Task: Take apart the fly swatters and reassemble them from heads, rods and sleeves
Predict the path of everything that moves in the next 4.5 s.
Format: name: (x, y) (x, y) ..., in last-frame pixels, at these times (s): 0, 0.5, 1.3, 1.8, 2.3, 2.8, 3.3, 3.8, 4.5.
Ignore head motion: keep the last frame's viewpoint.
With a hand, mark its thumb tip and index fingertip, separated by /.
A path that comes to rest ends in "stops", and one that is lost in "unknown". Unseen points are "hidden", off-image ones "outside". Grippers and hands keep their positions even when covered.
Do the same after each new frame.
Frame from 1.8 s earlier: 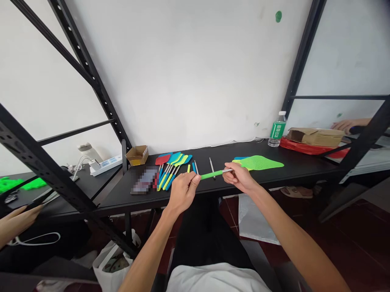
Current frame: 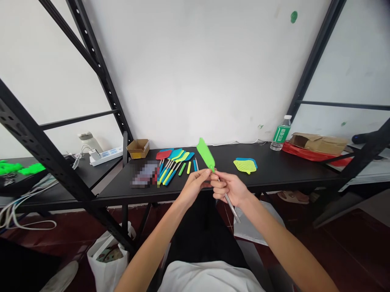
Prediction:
green swatter head: (206, 154) (200, 155) (165, 148) (157, 145) (187, 157) (209, 169) (247, 157) stops
metal rod: (227, 199) (221, 203) (217, 197) (205, 169) (201, 168) (196, 166) stops
left hand: (210, 170)/(217, 173) (209, 171)/(211, 178) (184, 160)/(186, 163) (175, 157)/(178, 159) (193, 165)/(196, 173) (210, 177)/(211, 185) (201, 173)/(204, 180) (171, 176)/(170, 172) (169, 174)/(168, 174)
right hand: (215, 171)/(218, 179) (208, 175)/(210, 184) (205, 177)/(203, 182) (198, 161)/(199, 158) (200, 161)/(196, 168) (216, 171)/(218, 178) (225, 165)/(222, 170) (225, 166)/(223, 171) (221, 169)/(219, 174)

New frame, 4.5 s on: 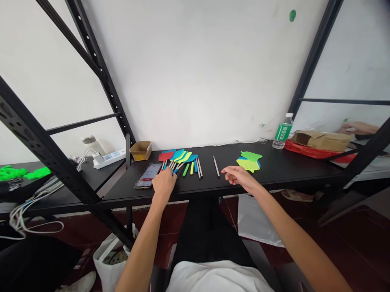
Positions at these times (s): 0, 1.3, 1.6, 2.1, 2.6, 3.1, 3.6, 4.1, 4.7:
blue swatter head: (193, 158) (270, 168) (266, 168) (278, 171) (233, 142) (226, 145) (212, 152) (200, 158) (186, 150)
blue handle sleeve: (174, 172) (210, 171) (211, 171) (195, 166) (176, 165) (188, 170) stops
metal rod: (182, 165) (235, 169) (233, 171) (226, 167) (250, 185) (239, 184) (233, 196) (227, 209) (223, 200)
left hand: (173, 175)/(171, 175) (203, 173)/(202, 171) (198, 169)/(195, 178) (183, 160)/(180, 175) (181, 165)/(180, 164) (188, 175)/(189, 171) (209, 174)/(213, 172) (209, 175)/(217, 183) (195, 162)/(198, 165)
right hand: (225, 169)/(222, 174) (227, 164)/(236, 178) (225, 165)/(233, 179) (231, 164)/(230, 174) (233, 164)/(228, 164) (231, 162)/(226, 167) (222, 171)/(224, 176) (213, 177)/(220, 185) (210, 177)/(212, 187)

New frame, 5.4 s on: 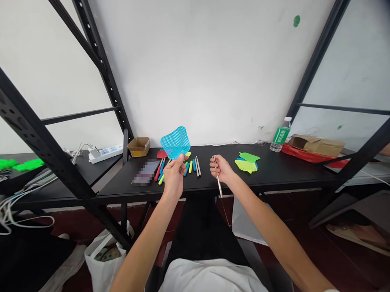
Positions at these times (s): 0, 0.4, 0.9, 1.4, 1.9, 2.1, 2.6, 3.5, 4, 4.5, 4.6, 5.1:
blue swatter head: (175, 143) (168, 146) (165, 151) (167, 149) (200, 165) (208, 169) (238, 160) (243, 157) stops
metal rod: (218, 178) (208, 171) (203, 169) (198, 168) (201, 165) stops
yellow swatter head: (186, 156) (186, 156) (186, 156) (186, 156) (186, 156) (186, 156) (186, 156) (186, 156) (188, 152) (243, 159) (252, 165) (257, 170)
yellow handle sleeve: (169, 176) (169, 176) (169, 176) (169, 176) (169, 176) (169, 176) (171, 175) (173, 171) (173, 168) (204, 173) (209, 175) (212, 170)
metal rod: (175, 166) (175, 166) (175, 166) (175, 166) (175, 166) (175, 166) (176, 165) (177, 164) (179, 161) (219, 166) (226, 172) (232, 170)
left hand: (183, 156)/(185, 162) (186, 157)/(189, 163) (189, 159)/(190, 170) (187, 158)/(189, 164) (205, 169)/(206, 179) (210, 175)/(209, 185) (185, 167)/(183, 175) (171, 176)/(170, 177) (173, 169)/(172, 166) (206, 175)/(207, 171) (210, 179)/(212, 174) (205, 172)/(203, 170)
right hand: (212, 157)/(214, 161) (202, 160)/(203, 155) (204, 162)/(202, 158) (202, 161)/(204, 156) (210, 170)/(208, 176) (216, 172)/(217, 180) (231, 161)/(224, 168) (216, 177)/(213, 183) (215, 177)/(213, 183) (223, 163)/(214, 175) (224, 162)/(219, 178) (227, 160)/(230, 176)

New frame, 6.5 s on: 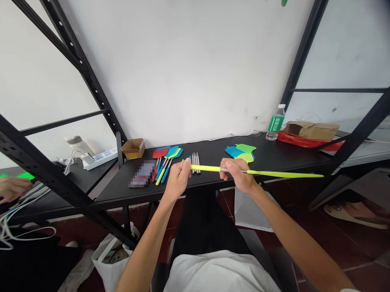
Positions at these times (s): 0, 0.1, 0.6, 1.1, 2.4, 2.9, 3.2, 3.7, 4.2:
yellow swatter head: (285, 174) (292, 188) (241, 164) (300, 225) (327, 177) (324, 227) (355, 202) (218, 135) (202, 145)
yellow handle sleeve: (205, 168) (205, 170) (200, 175) (202, 180) (219, 178) (203, 177) (169, 155) (175, 166) hidden
metal rod: (233, 170) (232, 176) (221, 174) (235, 196) (257, 178) (241, 189) (255, 174) (249, 173) (226, 191)
left hand: (190, 159)/(186, 176) (190, 159)/(186, 175) (196, 170)/(187, 182) (187, 160)/(179, 182) (201, 174)/(187, 189) (195, 160)/(180, 179) (162, 152)/(157, 168) (174, 169)/(173, 169) (195, 164)/(198, 163)
right hand: (227, 163)/(223, 180) (227, 169)/(222, 183) (212, 167)/(228, 180) (230, 182)/(225, 201) (235, 171)/(242, 197) (224, 183)/(230, 192) (248, 169)/(242, 179) (232, 152)/(228, 159) (212, 167)/(215, 173)

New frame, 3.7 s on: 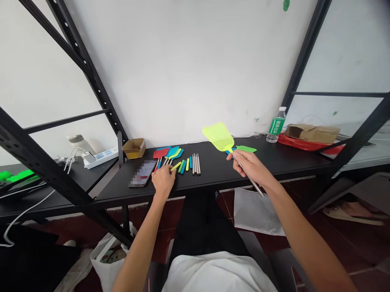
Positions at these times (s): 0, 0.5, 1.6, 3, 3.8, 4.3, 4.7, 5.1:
yellow swatter head: (219, 136) (203, 147) (166, 146) (258, 148) stops
metal rod: (249, 175) (226, 192) hidden (200, 162) stops
blue swatter head: (180, 152) (180, 152) (180, 152) (180, 152) (195, 139) (257, 164) (261, 164) (275, 169)
blue handle sleeve: (165, 176) (165, 176) hidden (165, 173) (179, 162) (205, 172) (206, 167) (204, 168)
metal rod: (170, 164) (170, 164) (170, 164) (170, 164) (185, 152) (225, 168) (229, 166) (230, 168)
left hand: (175, 170)/(173, 170) (196, 165)/(198, 164) (176, 155)/(182, 156) (170, 175)/(168, 171) (179, 164)/(180, 160) (205, 174)/(208, 169) (199, 169)/(197, 168) (190, 164)/(188, 174)
right hand: (233, 153)/(228, 161) (212, 169)/(215, 174) unknown

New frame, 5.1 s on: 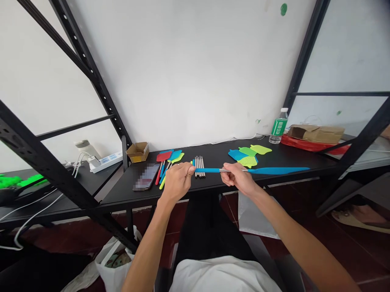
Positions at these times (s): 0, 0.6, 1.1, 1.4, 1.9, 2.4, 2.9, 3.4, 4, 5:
blue swatter head: (279, 170) (314, 173) (220, 146) (221, 144) (217, 146) (216, 148) (214, 151) (206, 156) (164, 149) (165, 150)
blue handle sleeve: (207, 170) (166, 153) (180, 169) (181, 168) (183, 167) (183, 167) (183, 169) stops
metal rod: (233, 170) (241, 164) (246, 184) (239, 182) (239, 182) (238, 186) (235, 188) (225, 205) (224, 200) (212, 166)
left hand: (193, 167)/(191, 177) (159, 158)/(161, 168) (179, 172)/(177, 174) (183, 173)/(180, 171) (187, 175)/(186, 171) (188, 174)/(186, 170) (188, 173)/(186, 169) (213, 170)/(215, 179) (175, 155)/(177, 160) (172, 157)/(174, 163)
right hand: (223, 164)/(228, 182) (240, 159)/(229, 158) (226, 161)/(229, 168) (228, 159)/(224, 165) (225, 160)/(225, 168) (223, 162)/(227, 171) (220, 165)/(227, 174) (214, 175)/(220, 183) (210, 175)/(218, 184) (205, 159)/(205, 155)

